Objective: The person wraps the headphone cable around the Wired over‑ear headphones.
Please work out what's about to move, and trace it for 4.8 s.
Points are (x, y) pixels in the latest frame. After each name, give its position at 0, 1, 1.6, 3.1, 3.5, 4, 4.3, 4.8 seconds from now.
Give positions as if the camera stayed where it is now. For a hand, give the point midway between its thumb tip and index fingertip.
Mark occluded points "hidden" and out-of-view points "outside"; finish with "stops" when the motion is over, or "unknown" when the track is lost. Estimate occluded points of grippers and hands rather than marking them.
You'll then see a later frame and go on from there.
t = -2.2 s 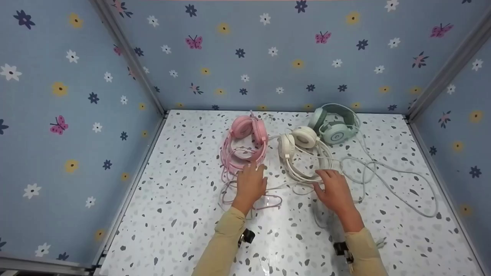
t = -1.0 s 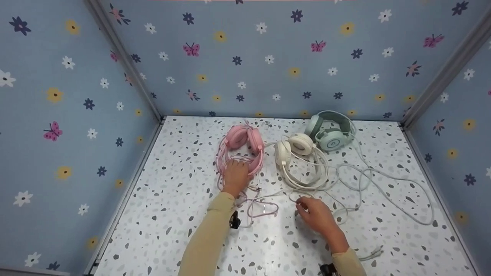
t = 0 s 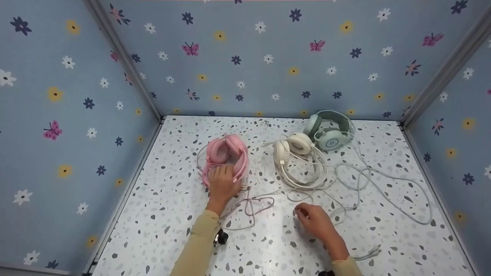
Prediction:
pink wired over-ear headphones: (226, 160) (224, 163) (241, 159) (279, 162) (277, 159) (274, 159) (273, 158) (258, 143)
left hand: (228, 168) (202, 168) (210, 167) (239, 166) (238, 167) (236, 164) (233, 165) (222, 155)
right hand: (290, 207) (288, 211) (283, 195) (286, 168) (281, 170) (284, 181) (285, 186) (291, 189)

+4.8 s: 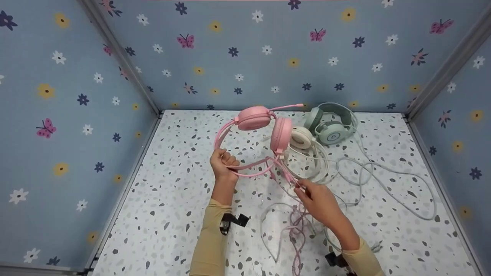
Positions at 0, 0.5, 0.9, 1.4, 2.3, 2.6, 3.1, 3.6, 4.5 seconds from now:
pink wired over-ear headphones: (255, 139) (235, 132) (182, 120) (187, 120) (244, 123) (257, 127) (263, 136) (267, 139) (265, 141)
left hand: (219, 151) (200, 148) (159, 139) (158, 143) (202, 142) (212, 143) (217, 147) (221, 147) (223, 146)
right hand: (290, 186) (319, 191) (374, 189) (405, 192) (289, 152) (270, 150) (276, 145) (272, 157) (276, 167)

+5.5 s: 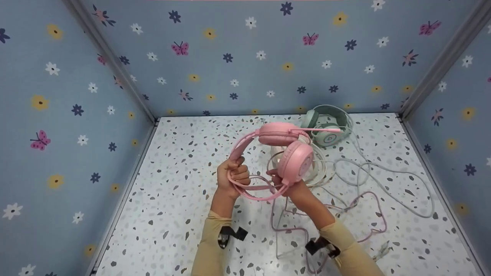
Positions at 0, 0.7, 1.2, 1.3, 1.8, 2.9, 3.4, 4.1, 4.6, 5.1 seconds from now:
pink wired over-ear headphones: (273, 159) (255, 152) (249, 153) (251, 156) (263, 169) (276, 199) (274, 184) (271, 167) (260, 153) (243, 151)
left hand: (231, 163) (216, 160) (215, 158) (217, 158) (229, 158) (245, 176) (234, 170) (230, 163) (221, 157) (206, 157)
right hand: (267, 174) (280, 190) (296, 200) (300, 199) (315, 169) (294, 147) unknown

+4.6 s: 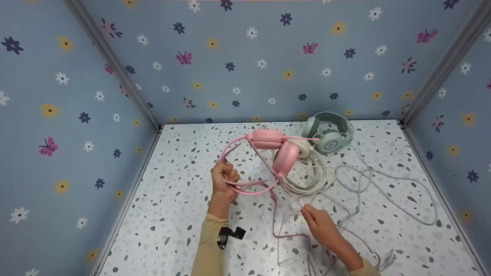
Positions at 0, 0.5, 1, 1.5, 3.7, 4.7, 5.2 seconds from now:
pink wired over-ear headphones: (261, 159) (244, 158) (234, 158) (240, 167) (263, 165) (237, 156) (237, 158)
left hand: (223, 163) (208, 163) (199, 165) (206, 165) (223, 166) (205, 169) (205, 169)
right hand: (299, 211) (307, 219) (319, 222) (336, 196) unknown

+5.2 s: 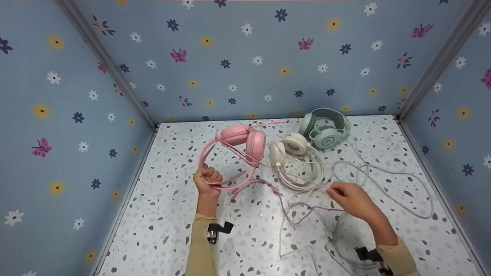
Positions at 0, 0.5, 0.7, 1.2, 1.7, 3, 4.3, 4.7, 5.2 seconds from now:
pink wired over-ear headphones: (234, 156) (231, 156) (235, 159) (264, 180) (272, 197) (251, 169) (227, 155) (223, 156) (239, 167)
left hand: (202, 168) (200, 168) (203, 166) (231, 168) (244, 180) (214, 171) (195, 168) (193, 169) (208, 169)
right hand: (324, 191) (322, 184) (317, 177) (303, 156) (290, 154) (276, 185) (302, 202) (314, 199) (314, 170)

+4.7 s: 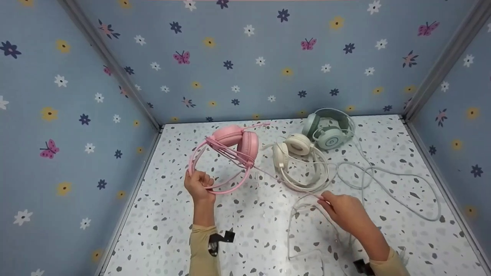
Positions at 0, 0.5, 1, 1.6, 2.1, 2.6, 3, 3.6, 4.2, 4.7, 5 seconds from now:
pink wired over-ear headphones: (226, 157) (241, 168) (264, 181) (270, 203) (272, 204) (267, 177) (268, 176) (272, 173) (270, 197) (270, 197) (256, 186)
left hand: (196, 170) (210, 169) (232, 170) (237, 185) (231, 188) (230, 180) (230, 180) (245, 185) (247, 183) (250, 185) (236, 177)
right hand: (317, 200) (315, 171) (282, 141) (285, 148) (278, 167) (278, 171) (283, 177) (285, 165) (276, 178) (277, 175) (287, 177)

